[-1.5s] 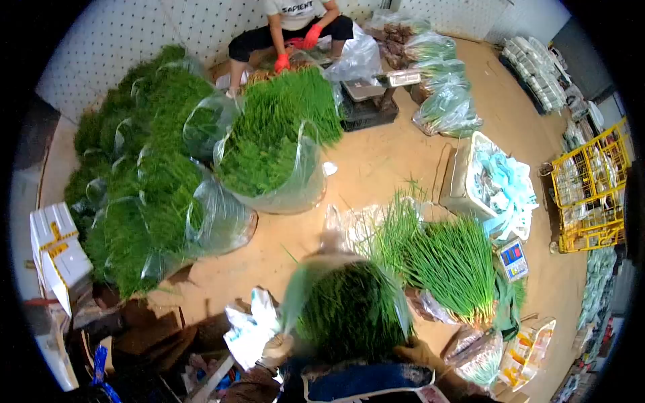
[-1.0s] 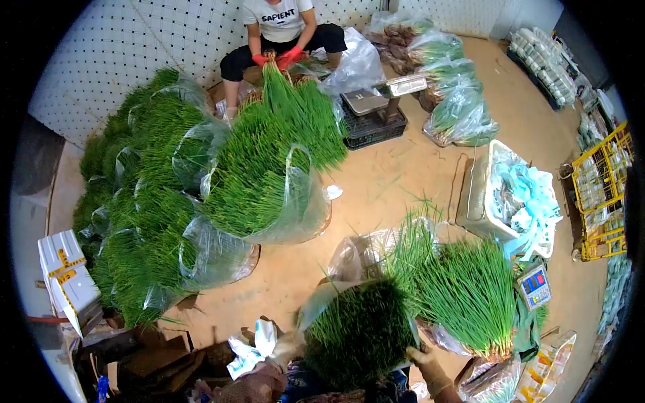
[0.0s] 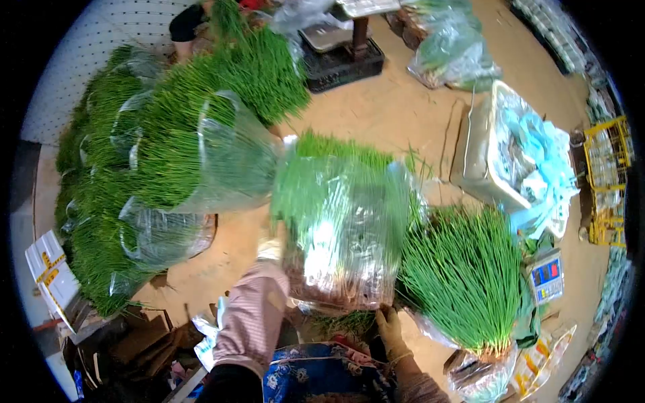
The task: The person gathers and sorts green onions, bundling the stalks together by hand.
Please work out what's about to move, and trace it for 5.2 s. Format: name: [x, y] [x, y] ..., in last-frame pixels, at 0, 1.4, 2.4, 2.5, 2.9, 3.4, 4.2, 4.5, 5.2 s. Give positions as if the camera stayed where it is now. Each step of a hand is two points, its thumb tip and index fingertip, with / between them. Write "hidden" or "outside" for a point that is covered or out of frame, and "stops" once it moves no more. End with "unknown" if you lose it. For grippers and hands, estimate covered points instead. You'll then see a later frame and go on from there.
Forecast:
large clear plastic bag of green onions: [341, 227] [317, 240] [319, 240] [319, 238] [314, 238] [317, 237] [324, 255] [325, 257] [327, 285]
left hand: [282, 222]/[282, 220] [237, 280]/[238, 276] [314, 222]/[301, 205] unknown
right hand: [377, 312]/[382, 304] [372, 293]/[370, 286] [353, 214]/[344, 197] [357, 201]/[350, 185] [351, 193]/[342, 175] [375, 165]/[376, 162] [331, 289]/[335, 279] [334, 301]/[336, 296] [391, 330]/[396, 319]

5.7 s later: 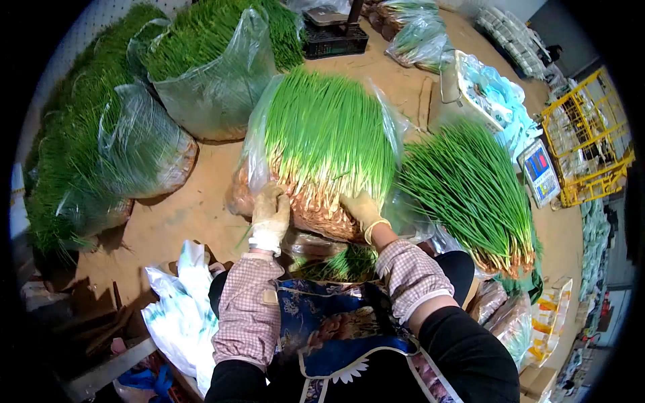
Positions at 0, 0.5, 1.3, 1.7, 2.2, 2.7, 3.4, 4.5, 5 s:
bunch of green onions: hidden [347, 161] [343, 138] [281, 176] [292, 165] [309, 168] [339, 199] [331, 210] [327, 201]
left hand: [285, 197]/[285, 191] [290, 196]/[290, 190] [342, 218]/[334, 205] [319, 206]/[322, 210] [324, 217]/[329, 208] [331, 225]/[333, 220] [354, 268]/[342, 256] [351, 265]/[346, 256] [343, 261]/[334, 255]
right hand: [341, 196]/[360, 199] [342, 196]/[350, 203] [344, 215]/[360, 193] [334, 213]/[330, 205] [297, 194]/[307, 193] [319, 190]/[330, 189] [351, 219]/[362, 214] [354, 246]/[355, 243] [374, 295]/[374, 291]

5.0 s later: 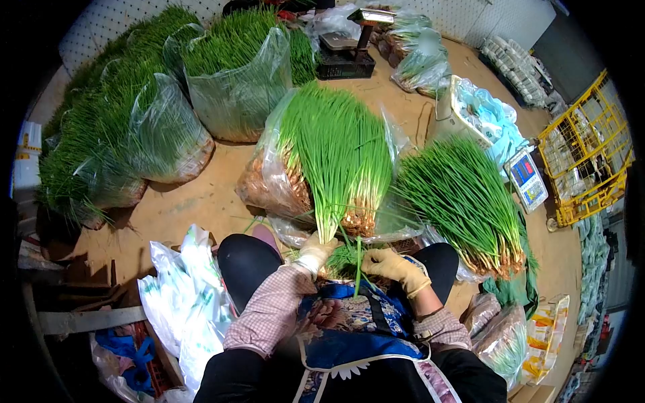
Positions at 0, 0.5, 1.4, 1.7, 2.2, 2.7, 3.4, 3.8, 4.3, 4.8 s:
bunch of green onions: [326, 186] [330, 186] [336, 187] [335, 184] [335, 189] [323, 196] [325, 203] [317, 196] [336, 184] [454, 132]
left hand: [336, 241]/[330, 237] [333, 242]/[326, 233] [334, 244]/[326, 233] [333, 245]/[325, 233] [334, 246]/[331, 236] [335, 230]/[341, 227] [335, 235]/[343, 235] [323, 225]/[339, 227] [352, 245]/[347, 233] [331, 242]/[330, 240]
right hand: [363, 267]/[363, 265] [330, 227]/[335, 212] [327, 212]/[339, 212] [330, 209]/[339, 210] [318, 234]/[322, 230] [379, 236]/[374, 241] [350, 210]/[348, 211] [380, 225]/[374, 224] [332, 229]/[354, 204] [461, 180]/[470, 151]

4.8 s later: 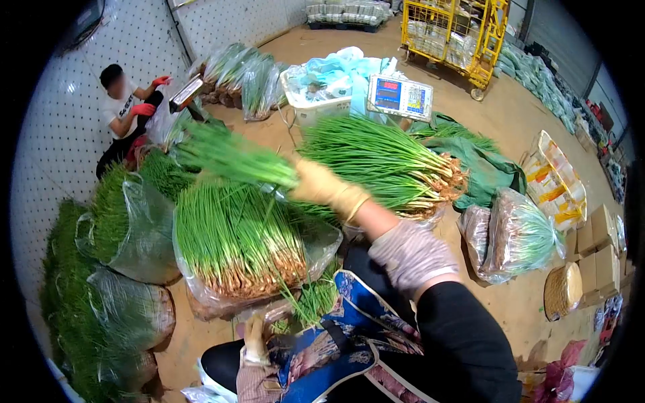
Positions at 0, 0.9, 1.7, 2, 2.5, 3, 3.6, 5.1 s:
bunch of green onions: [252, 163] [382, 143] hidden hidden hidden hidden hidden hidden
bunch of green onions: hidden hidden hidden hidden [233, 240] [243, 230] [211, 212] [235, 271]
left hand: [259, 317]/[262, 314] [265, 318]/[268, 314] [252, 306]/[255, 300] [255, 300]/[258, 299] [256, 300]/[260, 299] [260, 299]/[263, 296] [252, 288]/[264, 286] [268, 295]/[261, 289]
right hand: [296, 191]/[285, 158] [398, 164]/[405, 126] [252, 276]/[256, 267] [230, 280]/[248, 266] [239, 267]/[244, 263] [261, 253]/[259, 249] [244, 261]/[245, 239] [254, 291]/[261, 283]

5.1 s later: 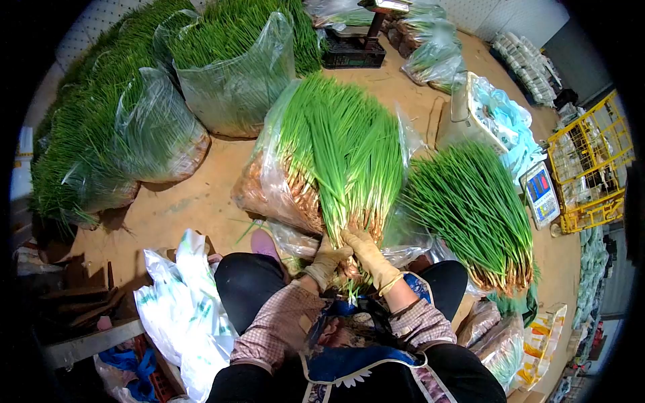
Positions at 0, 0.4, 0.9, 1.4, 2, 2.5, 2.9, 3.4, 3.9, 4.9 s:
bunch of green onions: [335, 196] [333, 198] [336, 194] [289, 202] [298, 189] [310, 193] [305, 197] [304, 199] [306, 176] [306, 193]
left hand: [350, 247]/[340, 233] [349, 250]/[346, 245] [344, 244]/[348, 250] [319, 226]/[323, 222] [330, 229]/[334, 227] [336, 235]/[349, 239] [335, 237]/[346, 238] [324, 227]/[340, 234] [308, 218]/[331, 215] [335, 235]/[341, 236]
right hand: [344, 234]/[347, 228] [341, 217]/[349, 215] [370, 218]/[373, 214] [338, 205]/[343, 208] [353, 211]/[368, 207] [385, 213]/[382, 208] [337, 253]/[338, 235] [346, 258]/[338, 249] [365, 287]/[365, 284] [336, 259]/[347, 231]

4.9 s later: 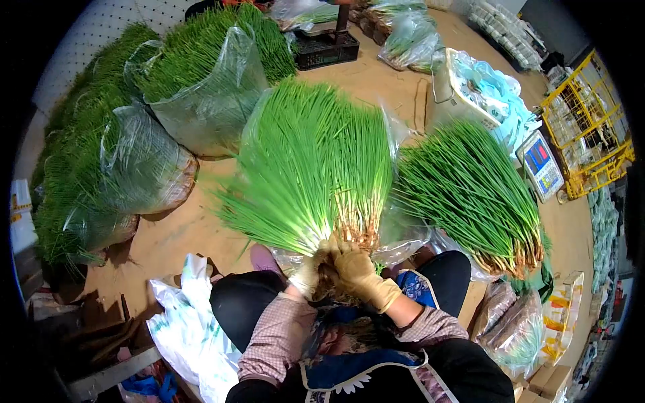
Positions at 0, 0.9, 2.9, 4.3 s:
bunch of green onions: [287, 207] [288, 204] [291, 211] [512, 197]
left hand: [321, 246]/[329, 245] [315, 237]/[336, 234] [306, 248]/[332, 242] [352, 248]/[347, 230]
right hand: [328, 268]/[336, 238] [368, 229]/[361, 220] [340, 244]/[337, 241] [522, 238]/[538, 215]

